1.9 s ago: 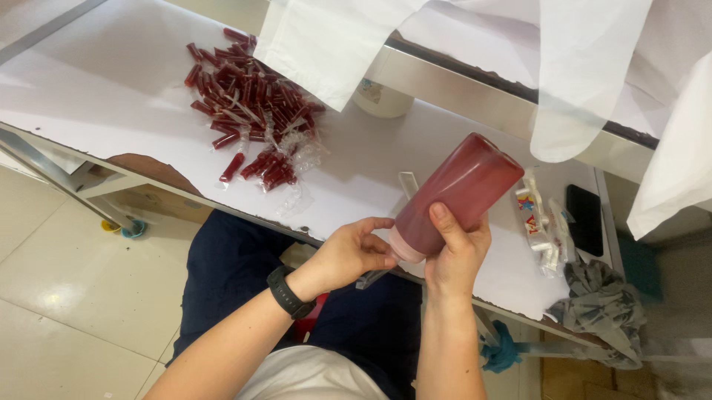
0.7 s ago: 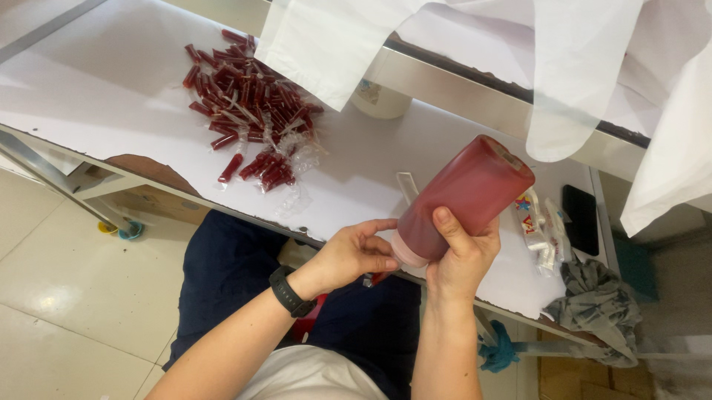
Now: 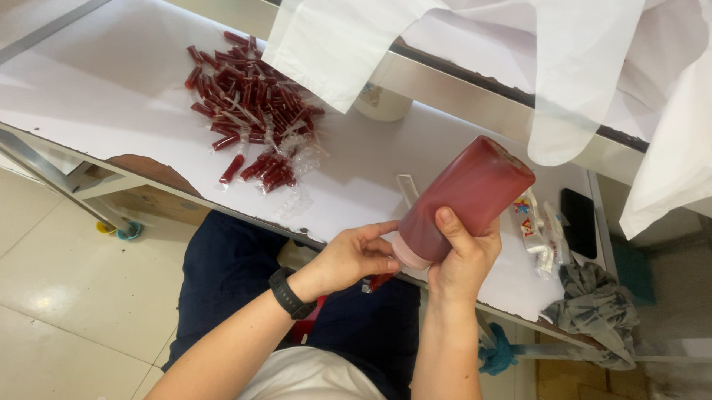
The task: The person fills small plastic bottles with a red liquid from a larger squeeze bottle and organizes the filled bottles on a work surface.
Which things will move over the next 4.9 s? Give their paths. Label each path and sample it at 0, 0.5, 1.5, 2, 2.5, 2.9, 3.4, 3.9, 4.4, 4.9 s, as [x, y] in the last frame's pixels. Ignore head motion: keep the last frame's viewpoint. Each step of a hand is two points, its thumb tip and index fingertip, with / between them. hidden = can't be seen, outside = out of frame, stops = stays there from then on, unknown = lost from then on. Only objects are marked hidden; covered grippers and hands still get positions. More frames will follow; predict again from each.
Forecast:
red squeeze bottle: [464, 203] [472, 200] [505, 226] stops
small plastic tube of red liquid: [377, 282] [367, 280] [377, 281] [388, 289] [354, 236] [356, 244] [349, 255] [353, 318] [329, 287] [360, 253]
left hand: [395, 264]/[403, 222] [378, 258]/[390, 222] [384, 253]/[402, 260] [392, 264]/[403, 273] [345, 221]/[351, 220] [352, 227]/[356, 227] [346, 264]/[342, 262] [367, 305]/[367, 310] [343, 272]/[350, 278] [348, 246]/[365, 244]
right hand: [444, 207]/[468, 188] [475, 188]/[469, 185] [402, 195]/[395, 196] [455, 177]/[444, 176] [352, 242]/[359, 226] [376, 240]/[360, 237] [362, 270]/[351, 245] [391, 265]/[396, 262] [443, 247]/[443, 249] [356, 254]/[364, 247]

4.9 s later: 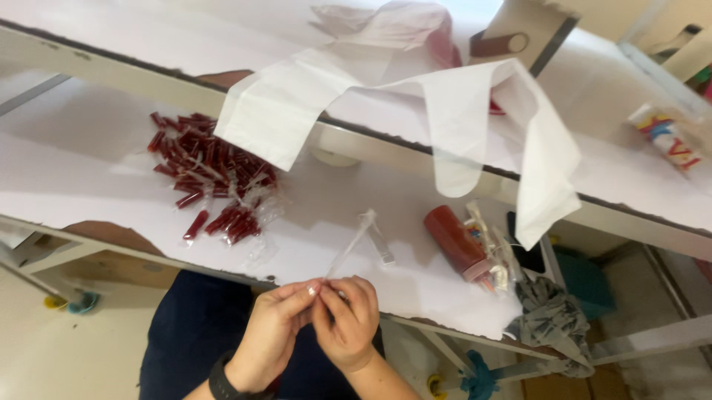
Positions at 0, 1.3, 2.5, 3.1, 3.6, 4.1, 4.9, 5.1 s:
small plastic tube of red liquid: [320, 291] [298, 296] [291, 308] [290, 307] [299, 294] [301, 291] [313, 288] [314, 285]
beige portable speaker with brown strap: [523, 36] [523, 36] [523, 61] [515, 47] [519, 66] [453, 77] stops
left hand: [309, 286]/[327, 282] [297, 285]/[309, 294] [290, 290]/[303, 298] [287, 288]/[300, 294] [292, 277]/[306, 279] [296, 274]/[310, 277] [307, 276]/[309, 276] [312, 275]/[316, 276]
right hand: [316, 293]/[321, 285] [544, 199]/[576, 179] [513, 118]/[568, 50] [534, 100]/[558, 31] [560, 50]/[591, 15] unknown

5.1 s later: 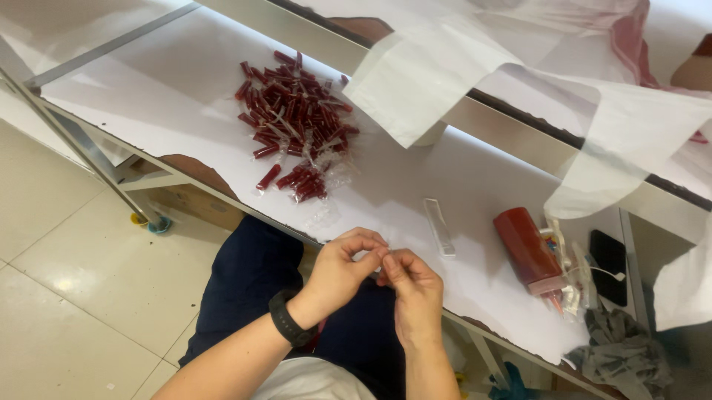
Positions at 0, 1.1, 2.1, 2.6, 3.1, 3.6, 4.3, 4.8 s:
small plastic tube of red liquid: [382, 264] [383, 302] [369, 253] [369, 270] [386, 250] [400, 249] [419, 248] [413, 241]
beige portable speaker with brown strap: [695, 67] [695, 67] outside outside outside outside stops
left hand: [382, 254]/[385, 255] [392, 303]/[383, 294] [381, 240]/[381, 233] [375, 256]/[377, 249] [397, 230]/[395, 222] [409, 250]/[407, 244] [417, 250]/[420, 244] [405, 235]/[411, 228]
right hand: [393, 261]/[386, 261] [497, 257]/[485, 261] unknown

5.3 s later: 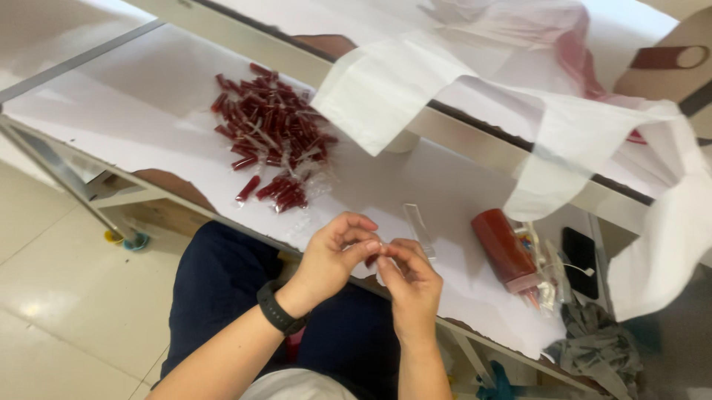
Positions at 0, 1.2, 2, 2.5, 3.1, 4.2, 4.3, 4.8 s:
small plastic tube of red liquid: [373, 257] [355, 295] [367, 262] [382, 208] stops
small plastic tube of red liquid: hidden hidden hidden hidden [353, 215] [387, 257] [380, 251] [381, 252]
left hand: [373, 245]/[373, 229] [386, 268]/[391, 273] [375, 257]/[378, 257] [292, 163]/[286, 159] [338, 187]/[355, 191] [388, 236]/[401, 246] [379, 227]/[393, 235] [377, 225]/[383, 224]
right hand: [381, 258]/[382, 253] [433, 251]/[426, 252] [428, 203]/[427, 201] [408, 194]/[415, 184] [358, 178]/[348, 180] [429, 208]/[408, 212] [409, 226]/[379, 233] [402, 243]/[376, 240]

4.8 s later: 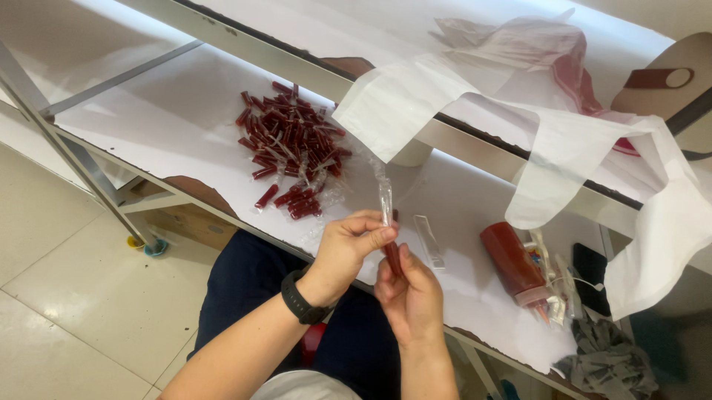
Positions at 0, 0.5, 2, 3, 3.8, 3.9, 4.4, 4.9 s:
small plastic tube of red liquid: [393, 258] [380, 260] [367, 255] [377, 260] [394, 280] [391, 282] [394, 250] [377, 269]
left hand: [390, 232]/[395, 231] [389, 241]/[393, 243] [365, 243]/[380, 253] [375, 249]/[373, 247] [400, 277]/[385, 277] [400, 283]/[385, 278] [392, 246]/[394, 237] [399, 242]/[404, 237]
right hand: [413, 250]/[388, 246] [386, 276]/[399, 253] [365, 255]/[375, 244] [378, 269]/[379, 265] [459, 263]/[444, 269] [468, 259]/[453, 265] [439, 266]/[428, 262] [429, 243]/[422, 241]

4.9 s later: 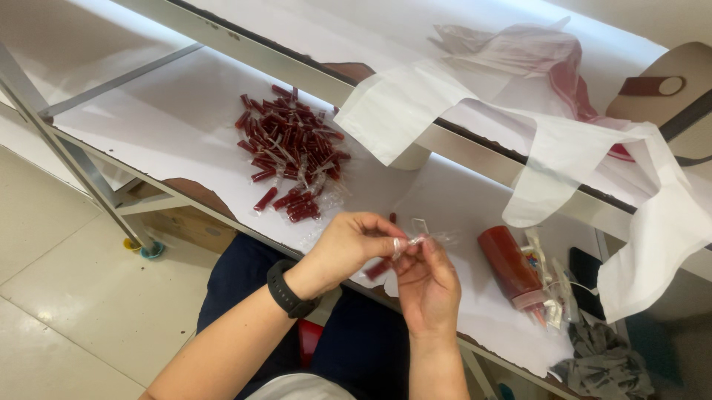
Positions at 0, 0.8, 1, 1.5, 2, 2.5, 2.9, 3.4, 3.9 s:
small plastic tube of red liquid: [378, 269] [378, 263] [395, 286] [402, 270] [377, 292] [400, 235] stops
small plastic tube of red liquid: hidden hidden hidden hidden hidden hidden [358, 215] [380, 284] [393, 303]
left hand: [400, 242]/[405, 238] [387, 247]/[389, 238] [392, 246]/[384, 237] [391, 267]/[397, 267] [384, 282]/[385, 283] [320, 196]/[319, 187] [356, 188]/[358, 186] [388, 243]/[406, 246] [406, 277]/[420, 289]
right hand: [429, 244]/[422, 241] [399, 260]/[395, 254] [401, 259]/[397, 257] [425, 267]/[420, 265] [438, 232]/[437, 231] [403, 207]/[415, 197] [381, 212]/[382, 203] [415, 203]/[408, 207] [439, 206]/[430, 211]

